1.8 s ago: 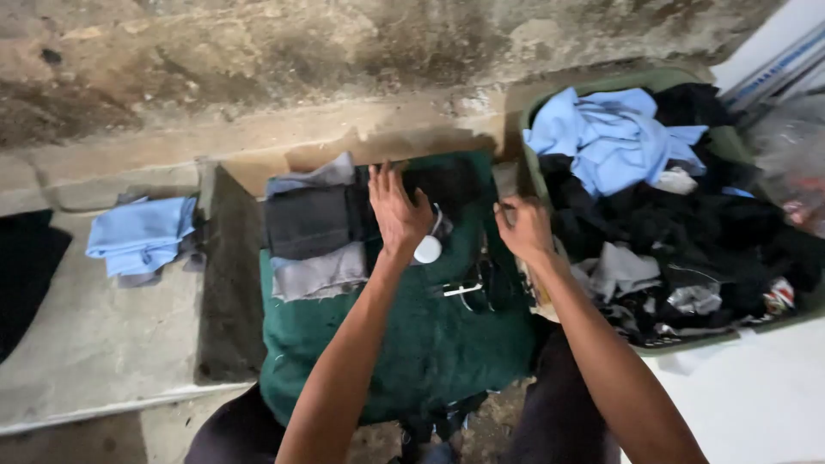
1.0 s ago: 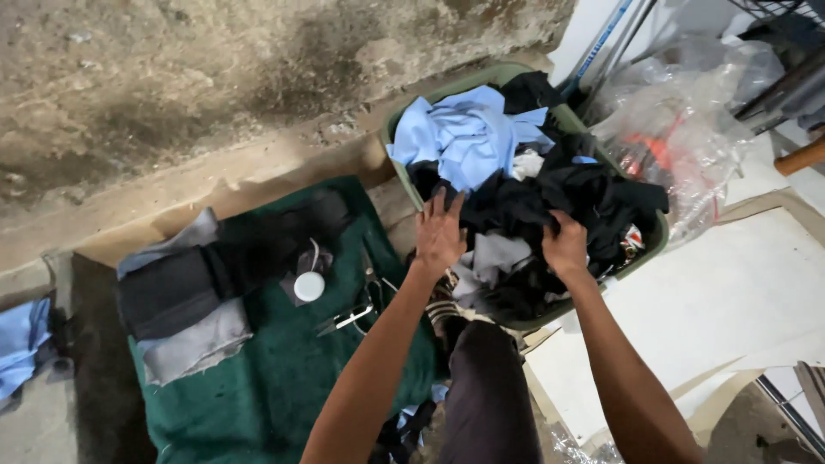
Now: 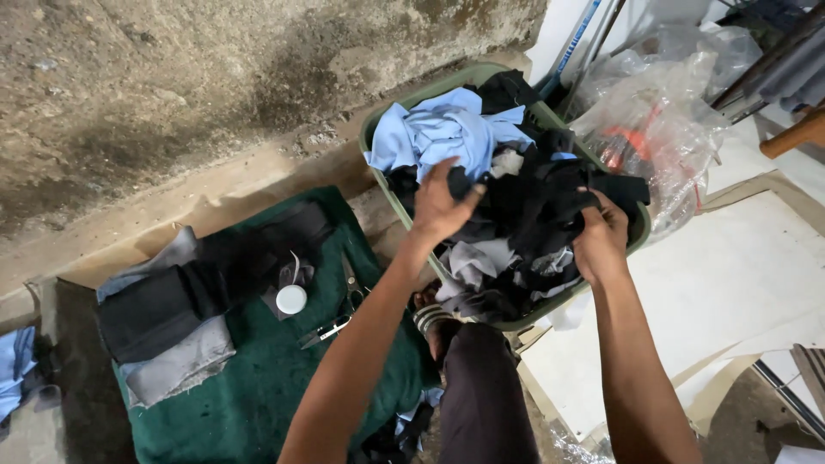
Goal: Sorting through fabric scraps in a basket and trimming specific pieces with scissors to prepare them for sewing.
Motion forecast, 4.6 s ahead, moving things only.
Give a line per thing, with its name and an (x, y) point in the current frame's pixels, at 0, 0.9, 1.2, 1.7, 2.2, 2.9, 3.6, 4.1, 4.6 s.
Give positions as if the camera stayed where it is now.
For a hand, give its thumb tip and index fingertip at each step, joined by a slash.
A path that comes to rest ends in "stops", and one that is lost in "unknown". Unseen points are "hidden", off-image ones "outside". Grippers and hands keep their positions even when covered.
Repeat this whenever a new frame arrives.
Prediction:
long black fabric scrap: (561, 210) (587, 213) (555, 220) (549, 220) (552, 217) (559, 199) (551, 145) (534, 148) (427, 151)
crumpled black fabric scrap: (469, 200) (492, 206) (481, 204) (472, 199) (468, 197) (435, 213) stops
left hand: (481, 188)/(458, 157) (483, 168)/(482, 202) (485, 180)/(480, 183) (485, 192)/(466, 192) (469, 200)/(428, 170) (507, 215)/(495, 193) (548, 183)/(549, 166) (494, 115)/(513, 115) (360, 131)/(375, 116)
right hand: (581, 190)/(568, 193) (615, 180)/(608, 185) (558, 227)/(566, 211) (563, 205)/(603, 190) (570, 203)/(578, 208) (623, 170)/(609, 182) (610, 124)/(595, 144) (477, 219)/(505, 198) (604, 162)/(601, 159)

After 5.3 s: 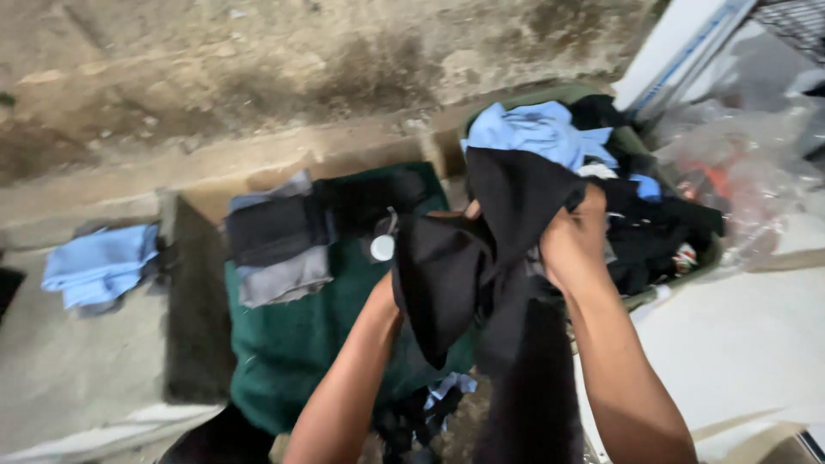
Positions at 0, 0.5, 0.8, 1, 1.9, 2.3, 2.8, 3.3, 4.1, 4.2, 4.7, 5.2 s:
long black fabric scrap: (487, 232) (353, 290) (322, 326) (343, 326) (301, 332) (293, 321) (308, 318) (321, 261) (334, 259) (329, 259) (268, 232) (290, 268)
left hand: (463, 181)/(451, 167) (329, 246)/(335, 248) (312, 272)/(324, 284) (323, 275)/(332, 290) (305, 262)/(306, 275) (288, 286)/(270, 298) (330, 289)/(315, 290) (296, 273)/(293, 249) (336, 260)/(334, 269) (319, 247)/(316, 259) (218, 206)/(220, 227) (245, 257)/(233, 270)
right hand: (534, 194)/(527, 187) (411, 278)/(410, 276) (371, 312)/(372, 285) (374, 320)/(370, 291) (394, 326)/(357, 263) (363, 273)/(359, 271) (348, 260)/(352, 265) (356, 184)/(355, 189) (360, 190)/(348, 189) (373, 196)/(366, 202) (350, 255)/(344, 246) (359, 234)/(353, 261)

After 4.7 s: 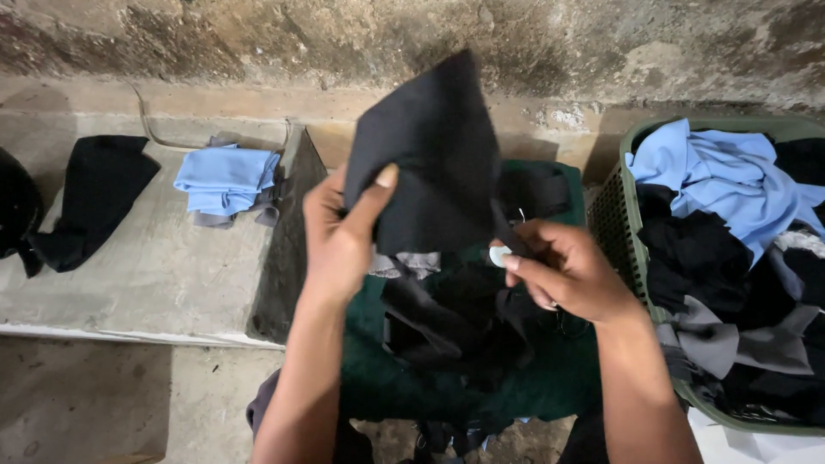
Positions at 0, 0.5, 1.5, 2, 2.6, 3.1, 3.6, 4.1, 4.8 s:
long black fabric scrap: (432, 213) (440, 259) (441, 275) (428, 283) (443, 283) (460, 307) (467, 301) (482, 301) (486, 286)
left hand: (396, 170)/(394, 196) (396, 232)/(380, 243) (400, 224)/(411, 237) (374, 207)/(386, 233) (400, 226)/(394, 221) (469, 274)/(437, 301) (442, 282)/(387, 290) (428, 281)/(392, 295) (423, 304)/(396, 288)
right hand: (506, 263)/(500, 249) (531, 245)/(508, 272) (517, 242)/(489, 284) (504, 252)/(495, 291) (505, 274)/(487, 275) (526, 267)/(506, 260) (548, 274)/(535, 263) (580, 265)/(562, 245) (577, 244)/(574, 226)

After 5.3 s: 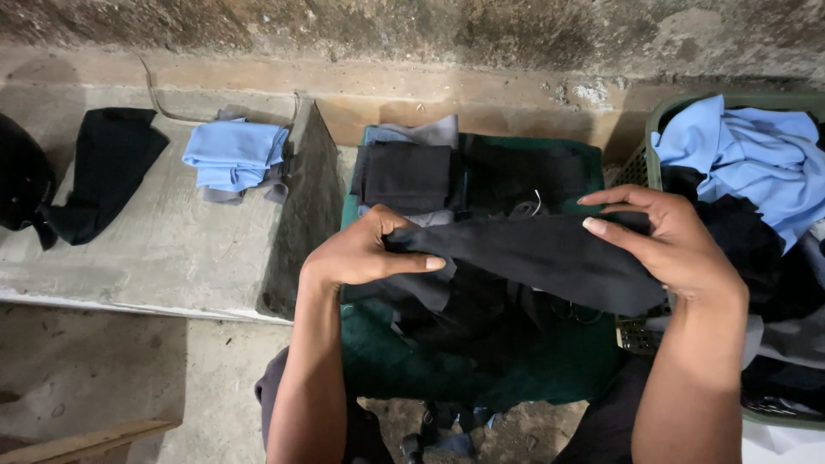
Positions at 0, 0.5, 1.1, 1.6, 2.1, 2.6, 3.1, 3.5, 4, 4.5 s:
long black fabric scrap: (496, 268) (469, 268) (453, 253) (455, 247) (460, 246) (463, 272) (477, 280) (480, 271) (480, 272) (452, 311)
black-handled scissors: hidden (570, 287) (570, 287) (570, 287) (570, 287) (570, 287) (570, 287) (570, 287) (570, 287) (578, 266)
left hand: (441, 264)/(405, 272) (422, 260)/(381, 261) (349, 215)/(327, 239) (341, 201)/(337, 218) (344, 200)/(346, 210) (412, 240)/(414, 201) (448, 270)/(473, 251) (465, 255)/(447, 262) (453, 262)/(452, 258) (436, 263)/(408, 281)
right hand: (590, 226)/(582, 207) (558, 220)/(555, 209) (593, 205)/(589, 194) (595, 207)/(591, 196) (604, 199)/(601, 190) (539, 226)/(531, 218) (564, 221)/(553, 213) (584, 194)/(577, 188) (559, 200)/(561, 187) (569, 287)/(583, 272)

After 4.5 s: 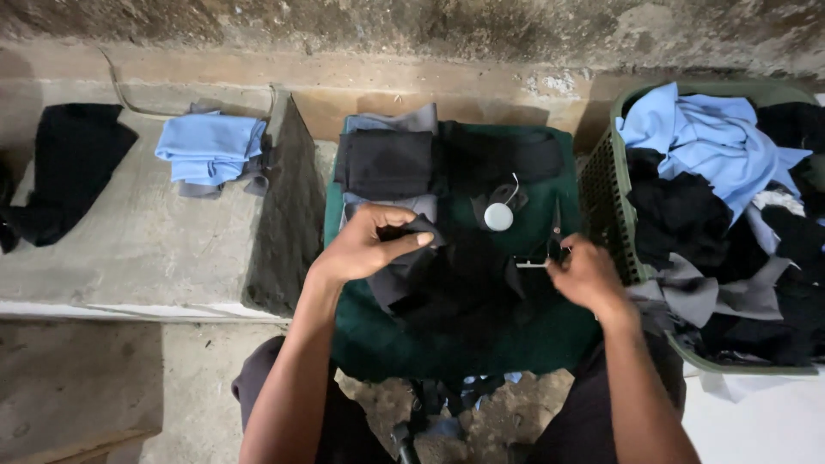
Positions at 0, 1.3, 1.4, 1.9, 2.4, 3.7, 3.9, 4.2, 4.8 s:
long black fabric scrap: (445, 281) (424, 268) (424, 268) (434, 276) (436, 278) (424, 275) (424, 275) (420, 282) (418, 279)
black-handled scissors: (557, 241) (518, 248) (507, 252) (552, 233) (557, 238) (492, 225) stops
round white tape measure: (499, 217) (499, 217) (499, 217) (499, 217) (499, 217) (494, 240) (474, 308) (450, 253) (444, 248)
left hand: (428, 236)/(402, 255) (405, 223)/(418, 211) (407, 225)/(416, 210) (408, 230)/(414, 214) (424, 246)/(430, 213) (421, 249)/(436, 213) (422, 255)/(438, 214) (434, 259)/(449, 215) (424, 232)/(428, 183)
right hand: (549, 263)/(560, 248) (501, 294)/(503, 252) (489, 298)/(491, 249) (550, 244)/(576, 229) (554, 253)/(571, 243) (499, 225)/(505, 227) (461, 286)/(471, 273) (435, 263)/(433, 264) (447, 236)/(445, 261)

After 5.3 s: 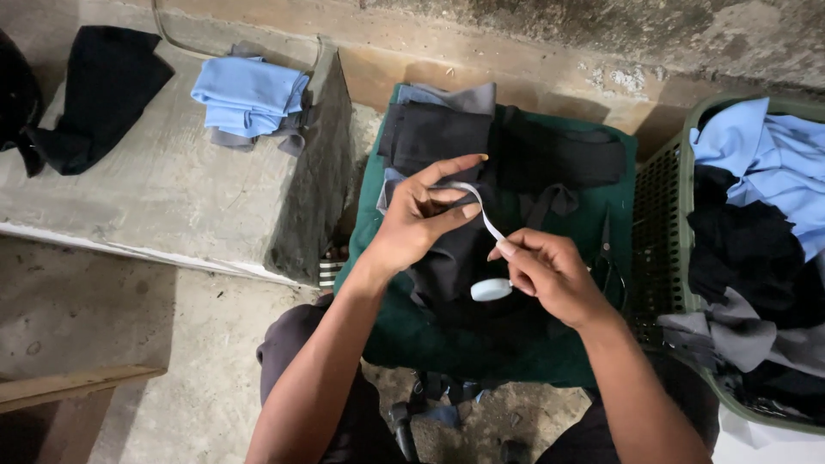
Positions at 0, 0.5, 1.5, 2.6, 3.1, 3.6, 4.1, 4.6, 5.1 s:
round white tape measure: (491, 290) (495, 308) (501, 293) (496, 295) (497, 295) (497, 296) (497, 288) (567, 231) (572, 223)
left hand: (475, 211)/(478, 159) (476, 198)/(469, 152) (478, 205)/(469, 156) (473, 202)/(464, 158) (474, 200)/(467, 159) (475, 200)/(467, 159) (475, 201)/(467, 161) (468, 200)/(462, 162) (475, 203)/(470, 166)
right hand: (503, 248)/(491, 260) (495, 244)/(479, 250) (496, 243)/(483, 249) (497, 248)/(498, 220) (497, 248)/(498, 217) (496, 248)/(498, 217) (494, 249)/(490, 229) (591, 169)/(586, 157) (525, 195)/(520, 185)

